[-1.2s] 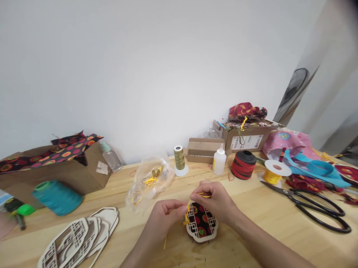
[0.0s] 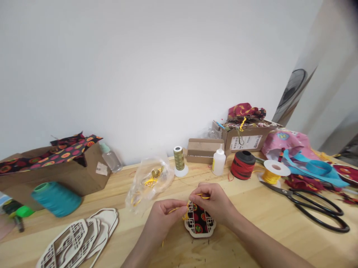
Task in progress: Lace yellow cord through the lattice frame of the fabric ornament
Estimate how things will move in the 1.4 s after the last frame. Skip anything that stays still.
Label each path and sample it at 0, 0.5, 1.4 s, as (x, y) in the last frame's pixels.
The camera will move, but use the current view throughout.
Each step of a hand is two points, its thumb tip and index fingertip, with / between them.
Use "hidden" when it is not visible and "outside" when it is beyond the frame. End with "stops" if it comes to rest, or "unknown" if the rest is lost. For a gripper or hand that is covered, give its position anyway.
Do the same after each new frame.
left hand: (188, 206)/(189, 204) (189, 205)/(193, 203) (184, 199)/(185, 205)
right hand: (191, 196)/(189, 202) (192, 195)/(191, 200) (206, 173)/(203, 174)

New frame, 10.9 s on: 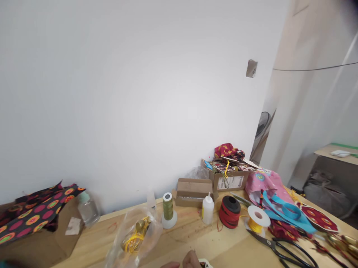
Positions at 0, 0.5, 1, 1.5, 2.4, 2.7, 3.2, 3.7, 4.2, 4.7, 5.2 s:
wooden lattice ornament with patterned fabric: (205, 264) (205, 264) (205, 264) outside outside outside outside outside outside outside outside

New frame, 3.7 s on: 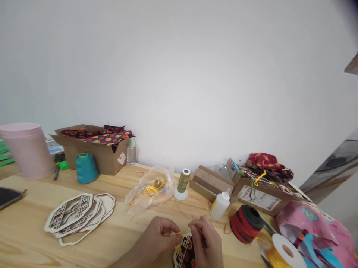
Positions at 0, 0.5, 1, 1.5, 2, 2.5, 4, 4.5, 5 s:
wooden lattice ornament with patterned fabric: (186, 254) (186, 255) (189, 246) (190, 245) (190, 243) (185, 252) (185, 257) stops
length of yellow cord: (180, 234) (177, 229) (177, 227) (179, 248) (180, 235) (180, 234) (181, 236) (181, 236) (182, 233)
left hand: (183, 235)/(181, 235) (179, 228)/(178, 229) (177, 226)/(175, 230) (180, 230)/(179, 234) (180, 231)/(179, 234) (179, 230)/(180, 236) (183, 234)/(185, 235) (183, 232)/(182, 233) (183, 231)/(182, 233)
right hand: (193, 227)/(189, 231) (198, 220)/(194, 224) (208, 211)/(204, 212) (181, 231)/(174, 224) (182, 229)/(179, 231) (185, 229)/(182, 237) (185, 229)/(183, 237) (186, 228)/(183, 235) (188, 226)/(186, 236)

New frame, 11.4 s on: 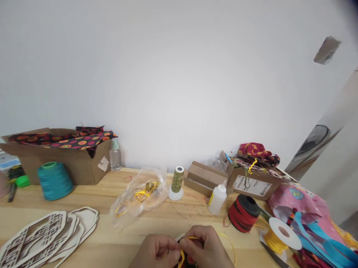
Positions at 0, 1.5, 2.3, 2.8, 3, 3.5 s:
length of yellow cord: (182, 252) (179, 245) (178, 244) (177, 241) stops
left hand: (180, 250)/(181, 246) (181, 241)/(180, 247) (181, 242)/(179, 253) (180, 236)/(178, 245) (178, 238)/(177, 244) (177, 238)/(175, 240)
right hand: (180, 238)/(184, 247) (192, 228)/(182, 223) (175, 248)/(171, 243) (182, 245)/(179, 246) stops

